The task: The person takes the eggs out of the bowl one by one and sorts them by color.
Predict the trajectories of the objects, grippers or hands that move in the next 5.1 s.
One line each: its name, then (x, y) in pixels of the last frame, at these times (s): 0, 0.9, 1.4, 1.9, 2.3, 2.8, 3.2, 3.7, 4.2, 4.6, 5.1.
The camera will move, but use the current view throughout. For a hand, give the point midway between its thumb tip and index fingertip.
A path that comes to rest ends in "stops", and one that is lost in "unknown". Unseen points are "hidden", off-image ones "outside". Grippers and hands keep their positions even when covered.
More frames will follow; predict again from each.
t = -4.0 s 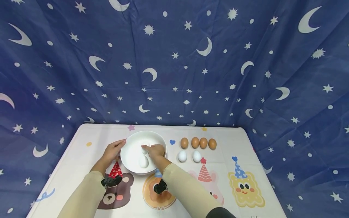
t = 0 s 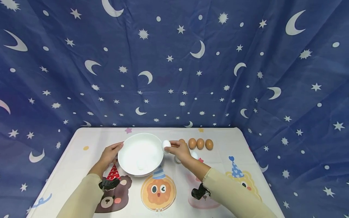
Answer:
white egg: (166, 145) (196, 147) (205, 152) (204, 156) (203, 157) stops
right hand: (166, 145) (197, 146) (206, 151) (205, 154) (204, 155) (204, 155) (204, 155) (207, 149) (185, 141) (162, 147) (145, 151)

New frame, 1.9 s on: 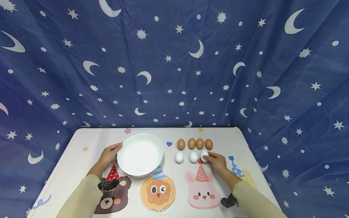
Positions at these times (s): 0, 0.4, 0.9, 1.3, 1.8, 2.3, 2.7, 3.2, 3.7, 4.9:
right hand: (205, 154) (204, 155) (204, 155) (204, 155) (207, 149) (185, 141) (161, 148) (144, 151) (139, 156) (138, 162)

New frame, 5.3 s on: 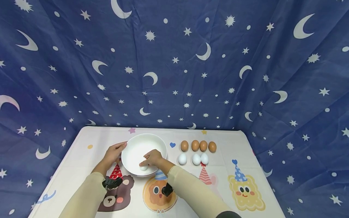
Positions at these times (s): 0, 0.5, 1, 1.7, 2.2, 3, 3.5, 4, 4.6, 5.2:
white egg: (144, 165) (144, 163) (142, 158) (142, 155) (143, 152) (167, 148) (186, 150) (204, 149) (213, 155) (215, 158)
right hand: (141, 161) (141, 159) (141, 157) (140, 155) (142, 152) (166, 148) (185, 149) (204, 147) (213, 152) (215, 156)

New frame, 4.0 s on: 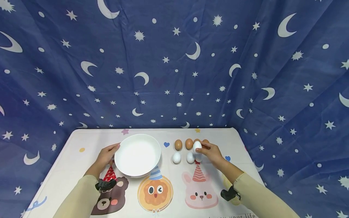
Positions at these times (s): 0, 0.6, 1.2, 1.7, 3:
white egg: (197, 147) (206, 152) (208, 156) stops
right hand: (197, 145) (206, 150) (208, 153) stops

